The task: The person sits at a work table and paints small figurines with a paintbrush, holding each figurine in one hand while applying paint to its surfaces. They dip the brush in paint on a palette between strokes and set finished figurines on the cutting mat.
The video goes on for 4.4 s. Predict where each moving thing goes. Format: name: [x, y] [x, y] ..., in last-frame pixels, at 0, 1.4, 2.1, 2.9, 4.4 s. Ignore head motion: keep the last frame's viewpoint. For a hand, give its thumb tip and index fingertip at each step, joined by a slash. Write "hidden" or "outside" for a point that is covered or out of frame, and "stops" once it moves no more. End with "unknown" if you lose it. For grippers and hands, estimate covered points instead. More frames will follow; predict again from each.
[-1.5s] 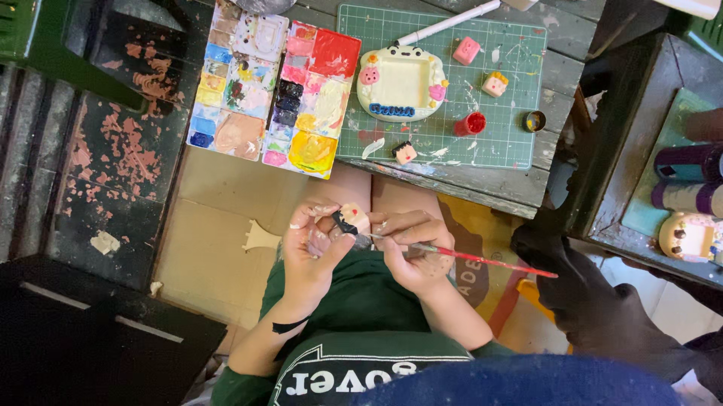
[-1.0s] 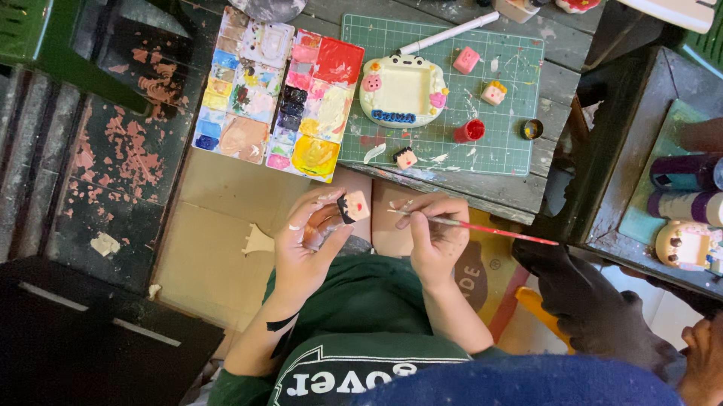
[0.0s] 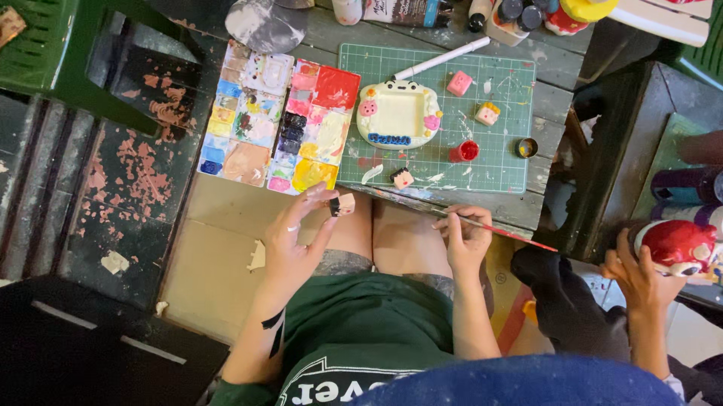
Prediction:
red-handled paintbrush: [490, 228] [490, 234] [451, 236] [446, 250] [440, 280]
black-haired cube figurine: [342, 204] [362, 206] [352, 196] [387, 162] [385, 162]
black-haired cube figurine: [402, 178] [402, 178] [402, 178] [423, 208] [396, 242]
left hand: [332, 218]/[319, 186] [352, 221]/[350, 197] [345, 209]/[339, 190] [374, 175]/[381, 149] [388, 258]/[389, 223]
right hand: [451, 214]/[464, 211] [451, 208]/[458, 209] [444, 207]/[443, 199] [420, 220]/[453, 213] [401, 260]/[430, 241]

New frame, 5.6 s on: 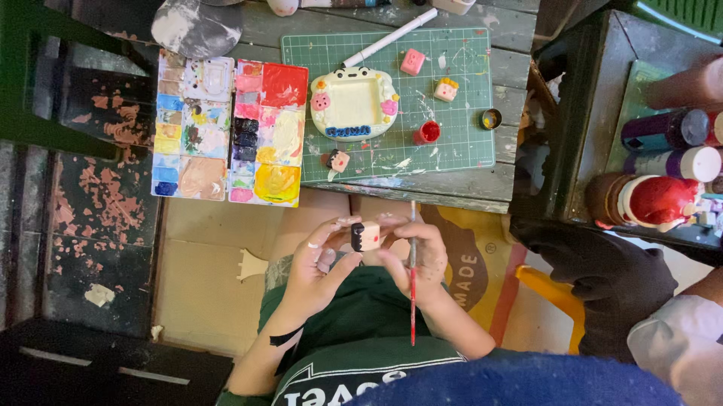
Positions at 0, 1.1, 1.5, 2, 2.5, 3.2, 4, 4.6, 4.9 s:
red-handled paintbrush: [412, 271] [461, 273] [461, 275] [462, 274] [465, 275] [467, 271] [484, 249] [531, 206] [534, 208]
black-haired cube figurine: [366, 236] [371, 255] [372, 255] [371, 256] [373, 256] [371, 254] [358, 233] [384, 170] [390, 166]
left hand: [356, 260]/[348, 221] [377, 274]/[353, 251] [379, 276]/[353, 252] [378, 274]/[353, 253] [380, 276]/[353, 253] [378, 275]/[353, 252] [356, 254]/[345, 223] [384, 184]/[379, 157] [391, 177]/[390, 151]
right hand: [380, 253]/[401, 235] [413, 260]/[422, 255] [412, 259]/[421, 256] [410, 259]/[419, 255] [413, 256]/[422, 253] [414, 256]/[422, 252] [440, 228]/[446, 226] [490, 169]/[498, 169] [490, 169]/[497, 167]

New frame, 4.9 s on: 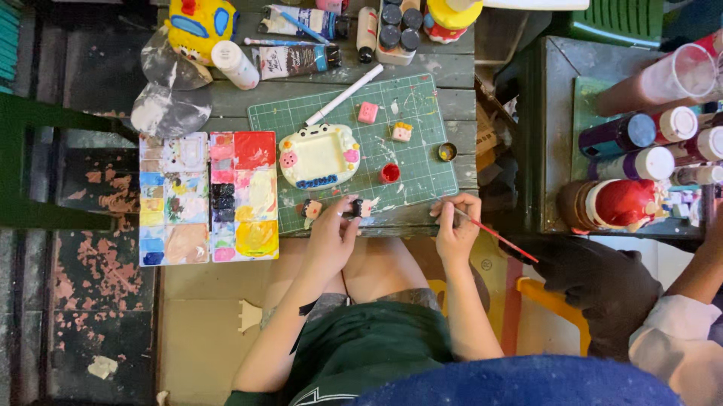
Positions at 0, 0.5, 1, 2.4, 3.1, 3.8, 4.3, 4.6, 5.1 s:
red-handled paintbrush: [493, 232] [479, 232] [416, 160] [267, 261] [184, 263] [310, 285] [390, 310] [399, 301] [397, 305]
yellow-haired cube figurine: [402, 132] [402, 132] [402, 131] [240, 294] [151, 315] [251, 299] [310, 304] stops
left hand: [358, 221]/[354, 197] [355, 222]/[347, 199] [336, 255]/[325, 229] [215, 314]/[208, 295] [105, 348]/[111, 327] [218, 332]/[193, 321] [287, 333]/[265, 317] [293, 331]/[272, 315] [296, 329]/[273, 314]
right hand: [447, 201]/[454, 199] [442, 202]/[448, 198] [404, 146]/[415, 123] [246, 260]/[240, 264] [148, 268]/[156, 262] [286, 292]/[283, 293] [347, 315]/[354, 309] [354, 305]/[360, 297] [347, 312]/[351, 303]

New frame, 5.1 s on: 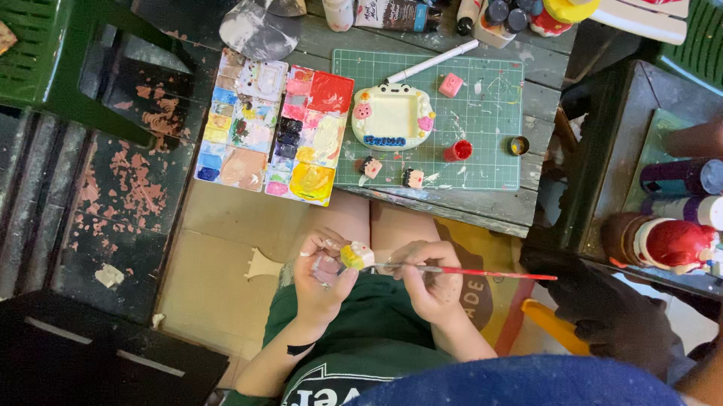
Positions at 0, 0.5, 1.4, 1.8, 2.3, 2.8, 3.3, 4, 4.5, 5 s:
red-handled paintbrush: [463, 271] [464, 273] [467, 265] [469, 284] [466, 288] [472, 283] [471, 276] [468, 280] [468, 274] [470, 272]
right hand: [407, 266]/[416, 258] [406, 267]/[414, 260] [415, 259]/[423, 253] [407, 264]/[413, 259] [402, 265]/[407, 260] [410, 259]/[418, 254] [412, 254]/[419, 248] [410, 258]/[414, 252] [407, 252]/[411, 248] [412, 248]/[417, 244]

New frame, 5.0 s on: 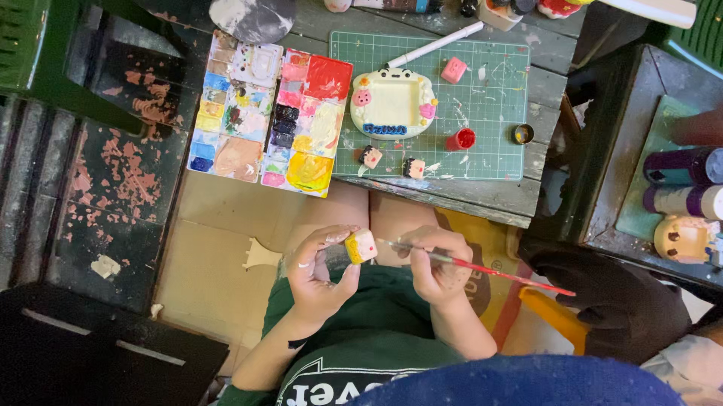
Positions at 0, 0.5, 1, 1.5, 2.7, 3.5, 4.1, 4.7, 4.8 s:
red-handled paintbrush: [474, 267] [442, 206] [416, 286] [418, 285] [291, 139] [242, 158] [415, 214] [460, 263] [461, 262]
yellow-haired cube figurine: [360, 246] [340, 241] [319, 244] [319, 245] [151, 253] [164, 250] [277, 245] [351, 268] [351, 268]
left hand: [358, 262]/[343, 236] [336, 258]/[322, 233] [317, 262]/[299, 238] [319, 262]/[300, 237] [162, 266]/[116, 261] [173, 267]/[130, 256] [272, 263]/[252, 237] [339, 276]/[342, 247] [339, 279]/[343, 249]
right hand: [415, 243]/[420, 238] [396, 205]/[402, 201] [374, 270]/[373, 266] [373, 272]/[370, 266] [258, 145]/[267, 144] [213, 166]/[217, 160] [379, 213]/[379, 213] [418, 264]/[417, 256] [418, 263]/[416, 255]

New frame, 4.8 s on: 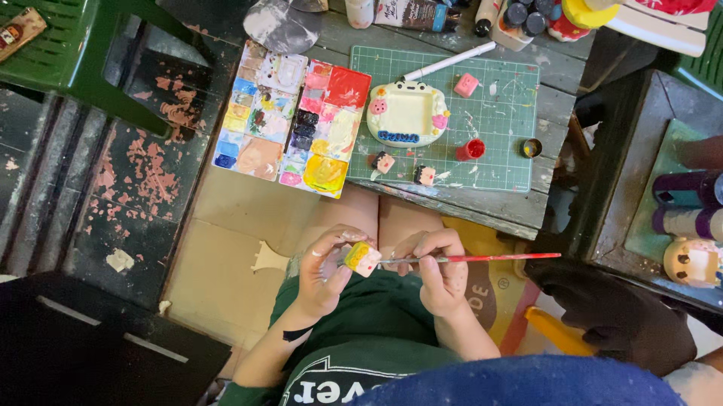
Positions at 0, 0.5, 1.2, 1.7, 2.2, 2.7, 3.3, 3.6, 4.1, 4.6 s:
red-handled paintbrush: [467, 258] [473, 256] [474, 260] [474, 250] [475, 243] [469, 241] [468, 239] [476, 256] [469, 266] [474, 265]
right hand: [426, 257]/[425, 250] [432, 252]/[431, 246] [426, 249]/[426, 245] [431, 244]/[429, 240] [430, 238]/[428, 235] [425, 241]/[421, 237] [426, 240]/[424, 236] [427, 248]/[426, 243] [418, 253]/[415, 247] [420, 252]/[417, 246]

